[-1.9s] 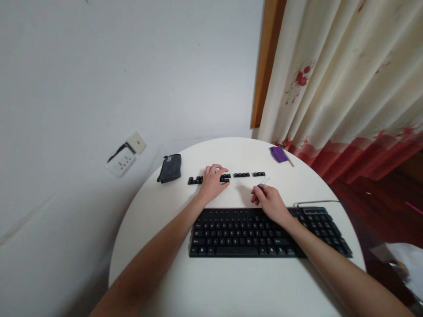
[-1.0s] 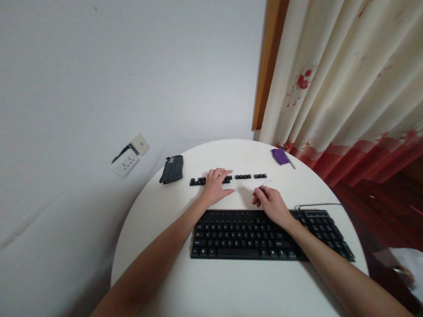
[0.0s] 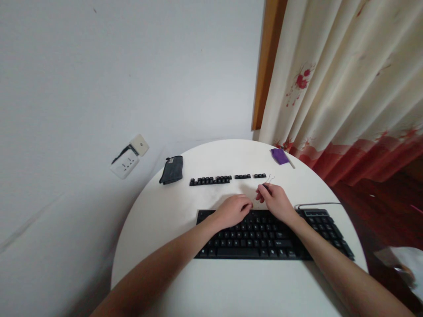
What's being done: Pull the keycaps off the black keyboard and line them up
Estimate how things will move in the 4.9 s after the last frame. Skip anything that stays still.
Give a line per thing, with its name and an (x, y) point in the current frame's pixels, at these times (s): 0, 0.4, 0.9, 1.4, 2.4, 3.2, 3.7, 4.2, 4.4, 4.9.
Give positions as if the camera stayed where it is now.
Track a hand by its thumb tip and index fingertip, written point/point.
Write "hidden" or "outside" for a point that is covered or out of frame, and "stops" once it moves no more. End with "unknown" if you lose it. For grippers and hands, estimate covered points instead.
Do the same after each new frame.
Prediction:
wire keycap puller: (265, 186) (266, 191) (264, 202) (261, 207) (260, 190) stops
small black keycap: hidden hidden hidden hidden (254, 207) (255, 205) (249, 196) (249, 194) (236, 182) (232, 182)
left hand: (251, 206)/(251, 213) (253, 209)/(256, 212) (258, 222)/(257, 216) (257, 223)/(251, 221) (254, 212)/(255, 208) (253, 210)/(256, 204) (248, 200)/(249, 196) (248, 197)/(249, 193) (237, 185)/(236, 183) (232, 185)/(233, 174)
right hand: (258, 185)/(257, 195) (259, 193)/(259, 202) (257, 206)/(261, 215) (254, 213)/(259, 221) (254, 192)/(256, 203) (254, 191)/(256, 201) (251, 195)/(249, 197) (253, 193)/(252, 195) stops

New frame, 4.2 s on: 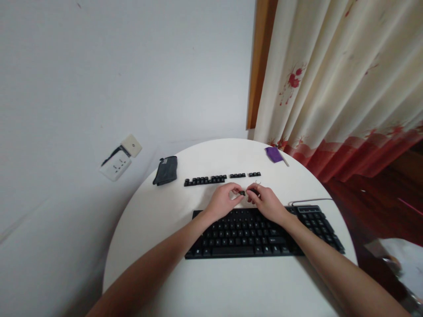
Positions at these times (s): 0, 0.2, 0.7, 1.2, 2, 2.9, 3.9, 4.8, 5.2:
wire keycap puller: (254, 190) (255, 189) (253, 190) (254, 191) (261, 186) (261, 205) (258, 189) stops
small black keycap: (243, 193) (230, 181) (227, 181) stops
left hand: (243, 196)/(243, 192) (231, 184)/(231, 182) (227, 184)/(228, 173) (226, 182)/(225, 170) (243, 194)/(247, 195) (257, 220)/(254, 219) (256, 211)/(256, 207) stops
right hand: (247, 192)/(246, 194) (248, 190)/(247, 195) (247, 191)/(246, 196) (248, 192)/(247, 196) (255, 187)/(255, 194) (255, 213)/(257, 220) (252, 190)/(256, 200) (250, 189)/(255, 200) (249, 188)/(254, 200)

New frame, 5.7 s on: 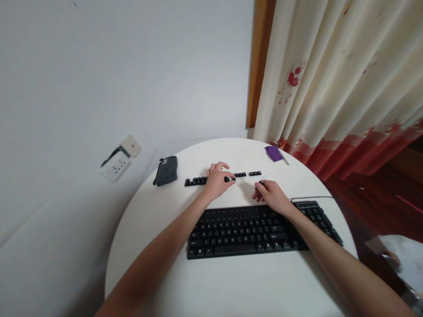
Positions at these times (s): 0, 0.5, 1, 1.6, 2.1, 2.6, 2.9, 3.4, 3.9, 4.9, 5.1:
wire keycap puller: (261, 183) (261, 183) (262, 183) (262, 182) (269, 192) (266, 196) (265, 198) (261, 189) (263, 183) (269, 177) (271, 178)
small black keycap: hidden hidden hidden hidden hidden hidden hidden (258, 204) (254, 197) (240, 174) (237, 177)
left hand: (234, 181)/(235, 178) (233, 184)/(234, 180) (232, 182)/(231, 169) (231, 182)/(231, 170) (247, 203)/(250, 199) (266, 220)/(257, 216) (265, 220)/(260, 215) (262, 212)/(259, 209) (253, 202)/(257, 196) (243, 179)/(244, 176) (239, 179)/(240, 177)
right hand: (254, 182)/(255, 194) (254, 182)/(254, 194) (254, 182)/(254, 195) (255, 182)/(256, 192) (260, 198)/(263, 206) unknown

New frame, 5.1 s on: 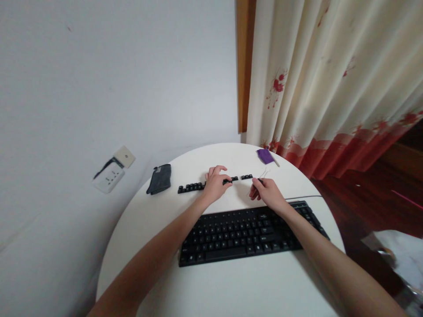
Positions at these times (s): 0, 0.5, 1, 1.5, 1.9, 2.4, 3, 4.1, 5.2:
wire keycap puller: (260, 180) (260, 180) (259, 180) (259, 181) (260, 181) (260, 181) (262, 179) (282, 192) (269, 209)
left hand: (231, 183)/(231, 181) (229, 186)/(229, 183) (227, 186)/(228, 175) (226, 187)/(226, 174) (222, 187)/(223, 173) (222, 186)/(223, 173) (227, 184)/(230, 175) (258, 208)/(258, 214) (256, 208)/(260, 213)
right hand: (251, 177)/(251, 190) (252, 178)/(252, 189) (250, 178)/(251, 190) (251, 178)/(251, 190) (251, 178)/(252, 190) (251, 178)/(251, 191) (254, 176)/(254, 187) (271, 190)/(272, 196) (260, 207)/(259, 215)

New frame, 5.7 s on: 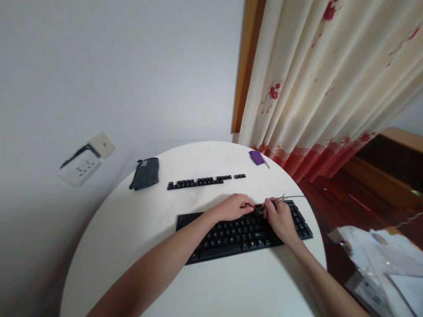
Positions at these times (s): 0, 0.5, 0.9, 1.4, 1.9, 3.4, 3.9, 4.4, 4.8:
wire keycap puller: (271, 203) (270, 189) (262, 187) (263, 189) (267, 188) (269, 186) (268, 186) (263, 189) (228, 195)
wide black keycap: (259, 211) (255, 194) (247, 192) (247, 195) (247, 188) (226, 180) stops
left hand: (253, 210)/(256, 211) (255, 195)/(259, 192) (254, 196)/(255, 194) (250, 199)/(252, 195) (247, 190)/(249, 187) (228, 182)/(229, 181) (215, 162)/(217, 162) (153, 173)/(156, 170) (159, 180)/(162, 178)
right hand: (265, 198)/(263, 209) (261, 185)/(259, 193) (254, 185)/(253, 194) (257, 185)/(255, 192) (261, 183)/(257, 192) (262, 183)/(259, 193) (262, 182)/(258, 191) (257, 187)/(253, 193) (234, 198)/(227, 194)

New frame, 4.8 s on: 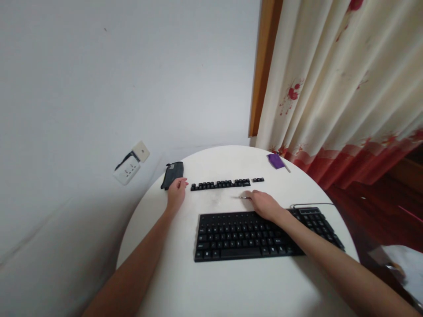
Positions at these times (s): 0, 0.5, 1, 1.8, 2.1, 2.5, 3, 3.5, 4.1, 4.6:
left hand: (184, 180)/(187, 179) (186, 181)/(188, 179) (186, 184)/(188, 181) (193, 193)/(191, 186) (193, 193)/(191, 186) (193, 193)/(192, 186) (186, 189)/(187, 182) (187, 193)/(191, 182) stops

